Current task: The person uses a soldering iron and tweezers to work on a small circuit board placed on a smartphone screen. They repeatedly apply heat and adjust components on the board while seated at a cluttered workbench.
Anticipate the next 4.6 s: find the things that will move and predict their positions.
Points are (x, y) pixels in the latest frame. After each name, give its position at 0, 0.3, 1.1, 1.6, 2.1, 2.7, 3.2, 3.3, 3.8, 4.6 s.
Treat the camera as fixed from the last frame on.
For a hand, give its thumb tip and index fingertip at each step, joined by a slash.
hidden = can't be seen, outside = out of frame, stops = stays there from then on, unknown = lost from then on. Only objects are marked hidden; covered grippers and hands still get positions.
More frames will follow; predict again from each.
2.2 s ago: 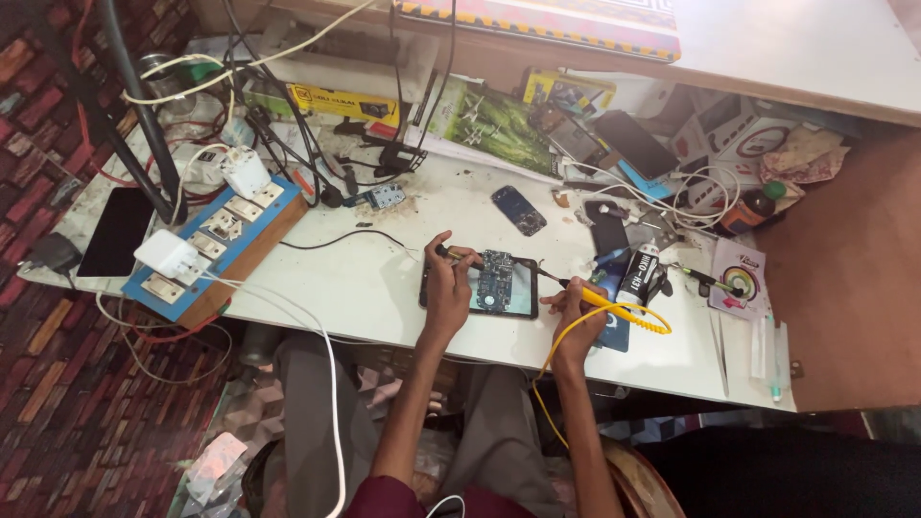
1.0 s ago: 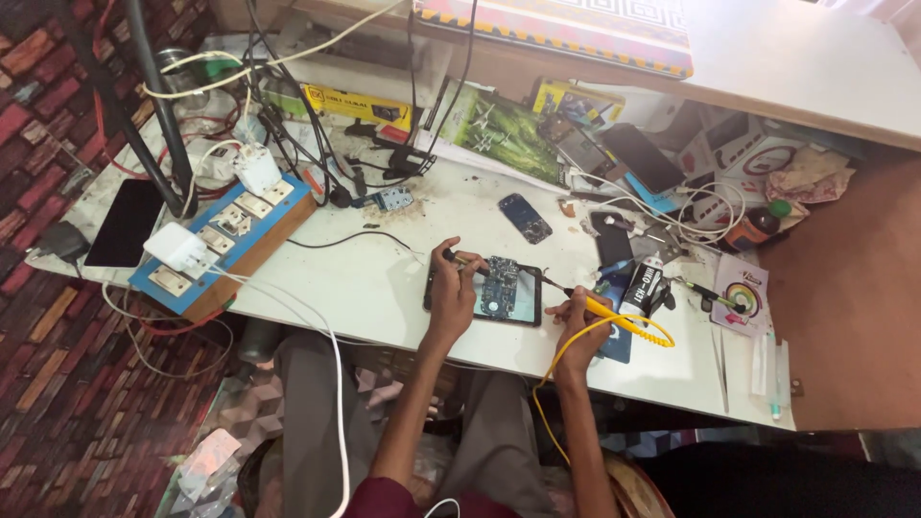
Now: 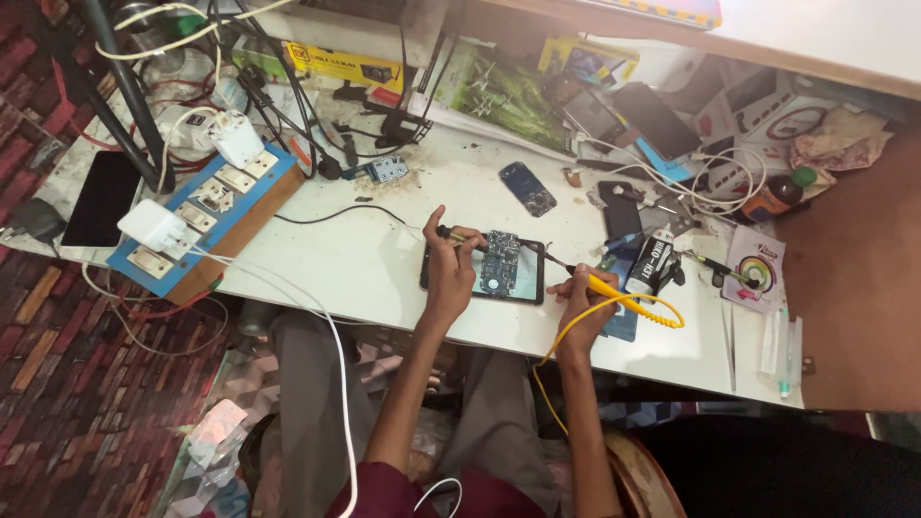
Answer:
yellow soldering iron: (603, 288) (604, 291) (618, 305) stops
left hand: (470, 236)/(444, 209) (470, 240)/(449, 214) (472, 245)/(457, 225) (474, 246)/(459, 227) (475, 250)/(459, 230) (474, 250)/(460, 234) (477, 250)/(462, 236) stops
right hand: (581, 266)/(580, 271) (583, 269)/(582, 274) (608, 283)/(598, 290) (605, 284)/(596, 295) stops

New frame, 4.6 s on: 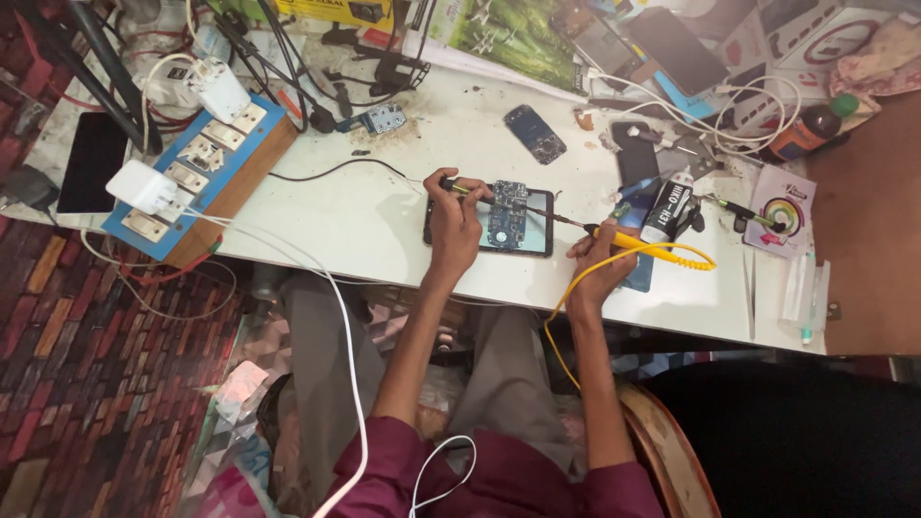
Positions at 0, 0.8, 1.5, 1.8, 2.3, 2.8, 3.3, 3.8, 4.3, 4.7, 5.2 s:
right hand: (608, 220)/(605, 231) (607, 220)/(604, 230) (607, 210)/(597, 222) (602, 213)/(593, 223) (598, 207)/(592, 214) (602, 219)/(595, 224) (601, 214)/(595, 218) (596, 212)/(589, 217) (599, 212)/(596, 216) (605, 214)/(599, 218) (629, 234)/(619, 245)

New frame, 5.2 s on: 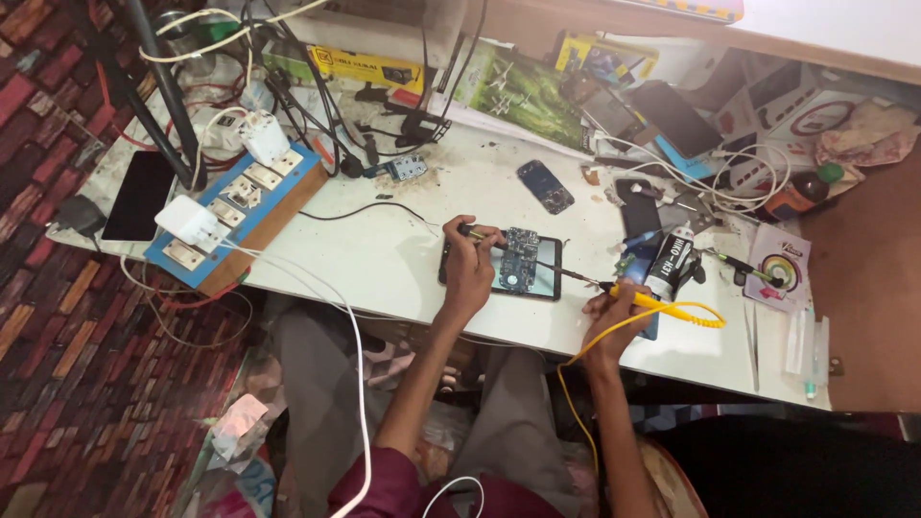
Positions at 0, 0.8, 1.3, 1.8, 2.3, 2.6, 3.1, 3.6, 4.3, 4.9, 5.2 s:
yellow soldering iron: (639, 299) (628, 287) (630, 288) (631, 289) (628, 284) (626, 287) (623, 279) (630, 280) (627, 276) (622, 280) (618, 289)
right hand: (629, 280)/(620, 290) (612, 264)/(604, 274) (612, 268)/(608, 274) (612, 269)/(608, 276) (609, 266)/(608, 269) (606, 269)/(606, 275) (604, 259)/(603, 273) (612, 262)/(607, 277) (605, 256)/(602, 274) (600, 258)/(600, 271) (596, 267)/(604, 278)

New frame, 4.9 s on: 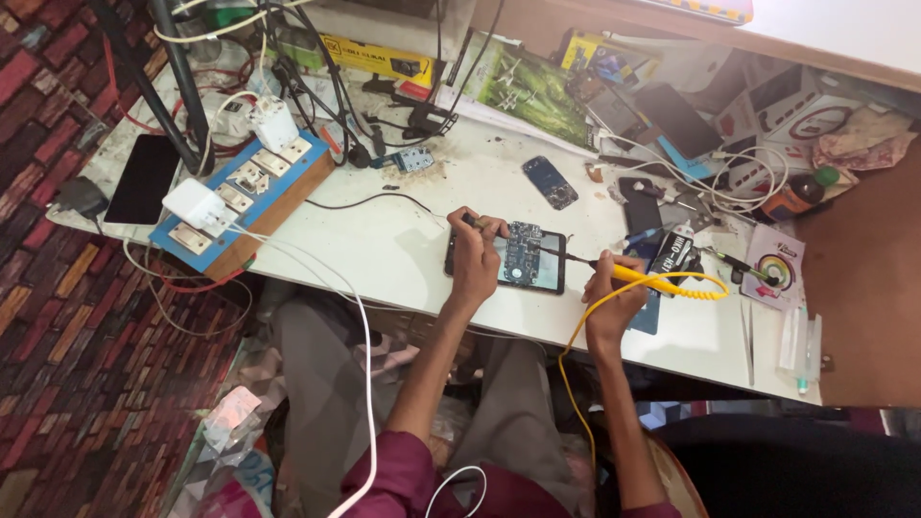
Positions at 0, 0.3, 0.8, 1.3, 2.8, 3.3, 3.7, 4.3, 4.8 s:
yellow soldering iron: (626, 273) (622, 282) (647, 290) stops
left hand: (490, 221)/(479, 220) (490, 223)/(479, 221) (497, 222)/(483, 222) (503, 218)/(488, 218) stops
right hand: (606, 252)/(604, 264) (601, 261)/(608, 271) (634, 265)/(628, 278) (630, 265)/(627, 280) stops

